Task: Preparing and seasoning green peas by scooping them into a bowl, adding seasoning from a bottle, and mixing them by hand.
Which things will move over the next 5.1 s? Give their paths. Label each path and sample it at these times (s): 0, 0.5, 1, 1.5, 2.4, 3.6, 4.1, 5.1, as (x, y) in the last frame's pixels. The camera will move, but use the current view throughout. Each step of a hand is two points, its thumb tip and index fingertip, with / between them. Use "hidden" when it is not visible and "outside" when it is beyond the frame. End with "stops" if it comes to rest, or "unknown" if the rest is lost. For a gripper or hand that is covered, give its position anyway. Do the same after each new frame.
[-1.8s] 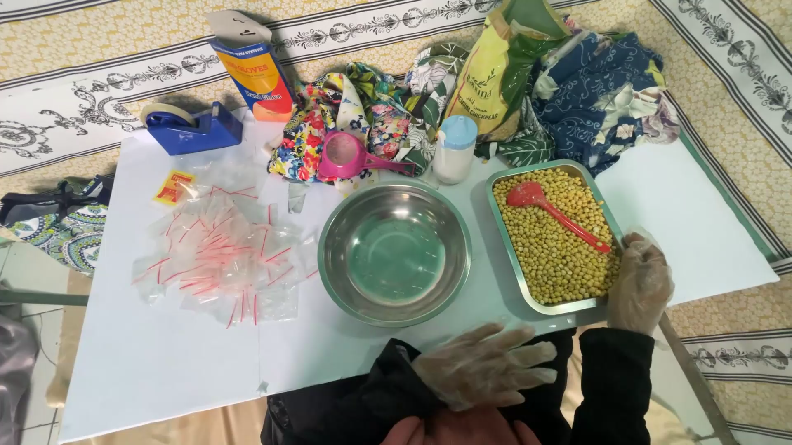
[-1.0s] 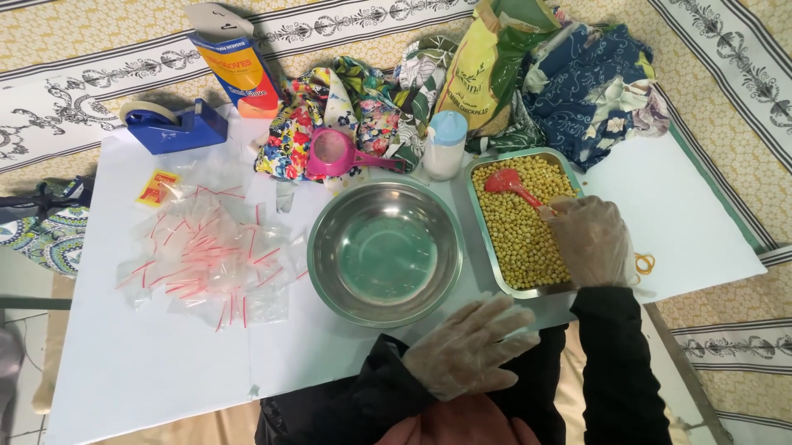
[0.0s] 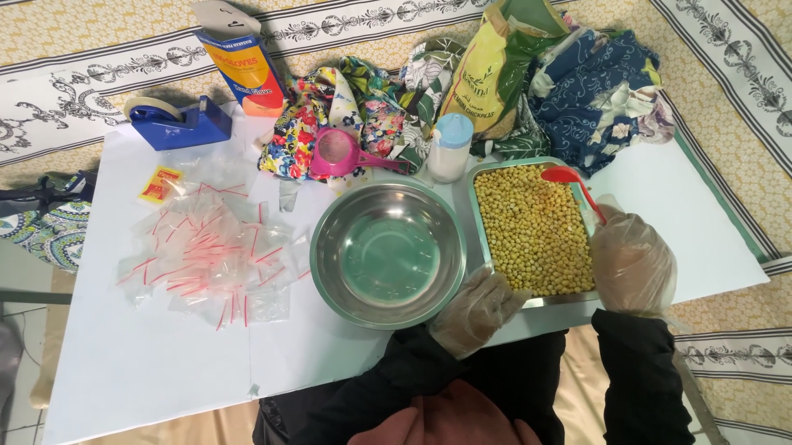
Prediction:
red plastic spoon: (585, 194) (545, 216) (543, 212) (546, 214) (545, 222) (541, 231) (425, 263) (565, 248)
rectangular steel tray of peas: (535, 232) (512, 250) stops
left hand: (520, 291)/(521, 294) (500, 314)/(519, 308) (462, 345)/(481, 334) (443, 321)/(442, 302) (339, 287)/(304, 265) (336, 286)/(312, 260) stops
right hand: (611, 220)/(599, 208) (557, 241)/(559, 230) (550, 238)/(549, 226) (555, 233)/(556, 230) (575, 237)/(555, 240) (610, 222)/(566, 236) (448, 297)/(424, 284) (557, 277)/(558, 270)

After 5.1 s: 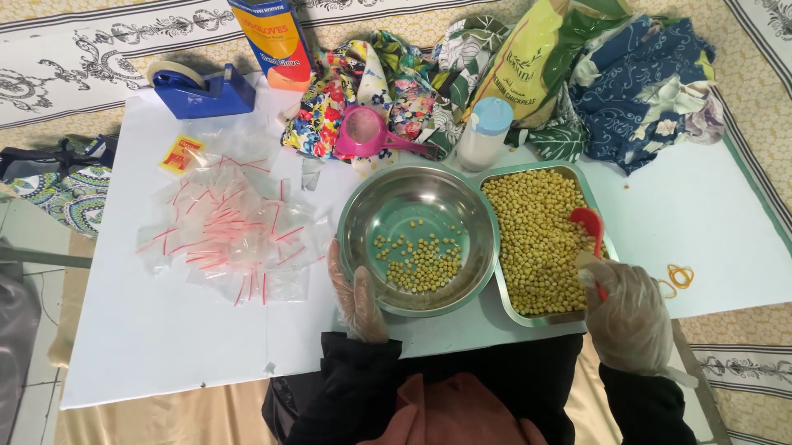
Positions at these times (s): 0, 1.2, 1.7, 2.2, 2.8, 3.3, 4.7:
red plastic spoon: (598, 247) (600, 245) (500, 237) (442, 259) (594, 206) (577, 220) (564, 232)
right hand: (586, 277)/(587, 269) (686, 238)/(623, 258) (545, 240)/(520, 236) (452, 297)/(438, 282) (593, 217)/(584, 238) (585, 252)/(577, 236) (639, 230)/(586, 231)

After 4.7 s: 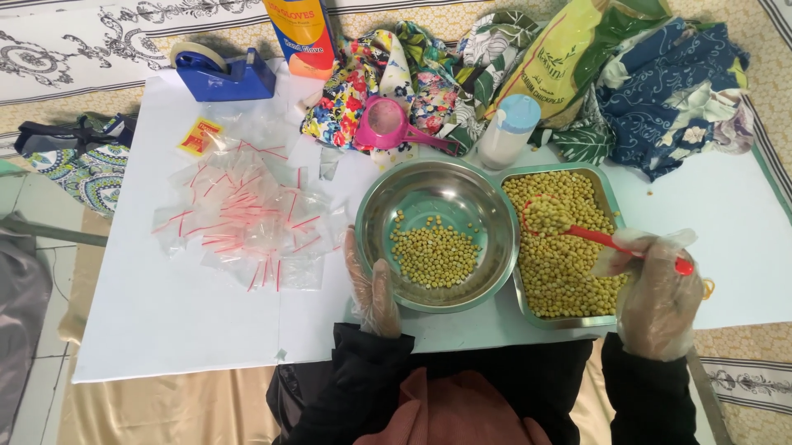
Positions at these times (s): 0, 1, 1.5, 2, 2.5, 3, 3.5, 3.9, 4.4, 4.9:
red plastic spoon: (592, 235) (517, 243) (617, 219) (599, 232) (618, 247) (615, 243) (595, 231) (495, 242) (590, 195) (649, 225)
left hand: (378, 265)/(348, 235) (379, 266)/(347, 236) (383, 269)/(346, 239) (516, 362)/(542, 357) (513, 308)/(544, 305) (540, 356)/(547, 353) (448, 243)/(462, 230) (434, 243)/(431, 211) (483, 270)/(475, 226) (564, 314)/(565, 263)
right hand: (672, 237)/(614, 235) (526, 281)/(513, 275) (613, 243)/(602, 241) (631, 245)/(603, 247) (663, 245)/(628, 247) (680, 243)/(633, 248) (647, 239)/(631, 229) (512, 277)/(499, 265) (580, 233)/(577, 223) (640, 264)/(632, 248)

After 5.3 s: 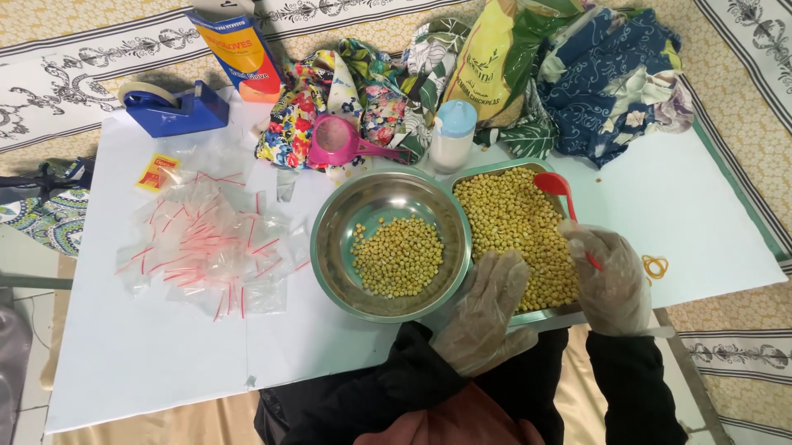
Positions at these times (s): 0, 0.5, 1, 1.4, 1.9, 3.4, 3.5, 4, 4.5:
red plastic spoon: (572, 210) (558, 233) (577, 243) (572, 239) (538, 228) (568, 324) (564, 318) (575, 226) (557, 240)
left hand: (537, 330)/(524, 268) (553, 311)/(516, 241) (553, 306)/(528, 237) (549, 339)/(532, 263) (457, 317)/(421, 238) (521, 352)/(511, 293) (526, 347)/(513, 284) (537, 311)/(516, 249) (543, 308)/(519, 241)
right hand: (576, 246)/(569, 236) (584, 250)/(570, 253) (626, 236)/(591, 245) (630, 235)/(597, 241) (609, 215)/(557, 231) (596, 383)/(573, 353) (588, 363)/(566, 344) (579, 267)/(575, 249) (575, 264)/(561, 265)

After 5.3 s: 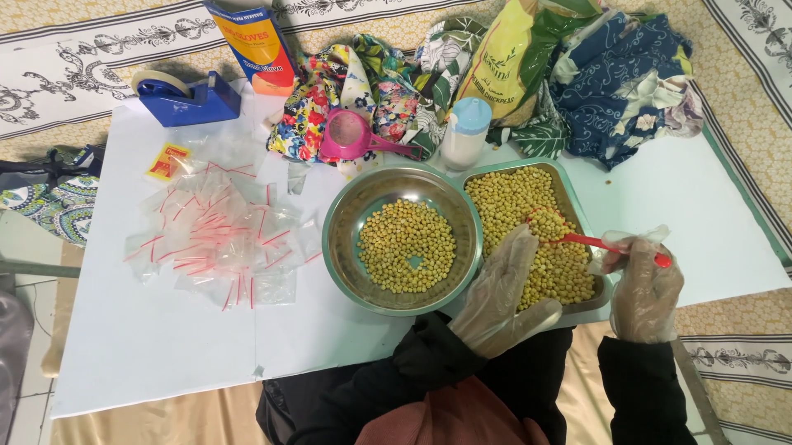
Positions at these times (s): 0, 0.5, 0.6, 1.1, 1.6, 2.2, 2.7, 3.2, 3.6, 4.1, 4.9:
red plastic spoon: (587, 241) (546, 226) (515, 225) (439, 241) (523, 196) (544, 224) (520, 209) (566, 210) (560, 234) (579, 232) (480, 229)
left hand: (554, 307)/(529, 237) (441, 306)/(410, 229) (404, 291)/(360, 225) (358, 257)/(311, 221) (398, 264)/(357, 226) (480, 305)/(460, 252) (526, 342)/(528, 287) (541, 330)/(518, 257) (556, 311)/(523, 239) (558, 329)/(537, 252) (376, 288)/(322, 250)
right hand: (648, 239)/(608, 246) (613, 217)/(566, 227) (570, 217)/(532, 226) (441, 275)/(427, 263) (520, 230)/(523, 229) (563, 274)/(546, 247) (548, 249)/(522, 224) (572, 232)/(565, 221) (599, 242)/(578, 235) (640, 227)/(605, 235) (517, 226)/(512, 221)

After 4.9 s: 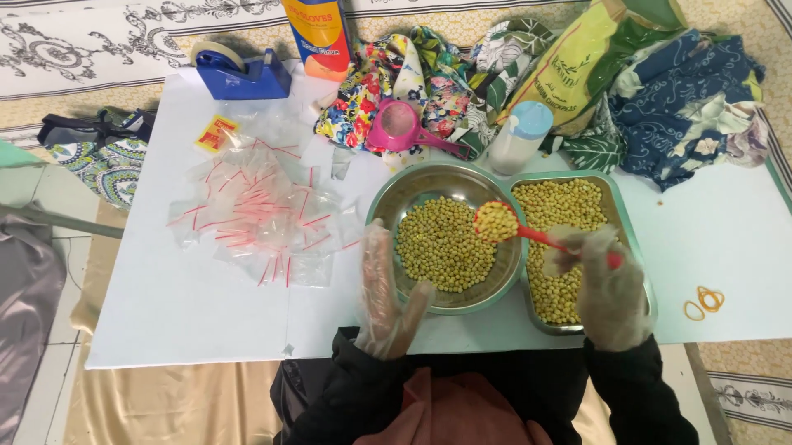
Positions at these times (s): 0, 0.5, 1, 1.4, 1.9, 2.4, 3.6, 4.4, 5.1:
red plastic spoon: (536, 236) (470, 264) (532, 247) (593, 250) (598, 259) (621, 269) (566, 273) (611, 267) (611, 267)
left hand: (427, 283)/(381, 239) (392, 265)/(354, 230) (384, 281)/(348, 236) (491, 304)/(479, 259) (609, 352)/(609, 285) (586, 356)/(581, 287) (559, 332)/(531, 271) (515, 322)/(517, 274) (484, 296)/(513, 280)
right hand: (577, 237)/(572, 232) (478, 303)/(467, 282) (525, 275)/(552, 313) (576, 292)/(581, 269) (596, 292)/(593, 292) (618, 320)/(612, 286) (604, 328)/(585, 297) (644, 281)/(642, 245) (521, 158)/(537, 139)

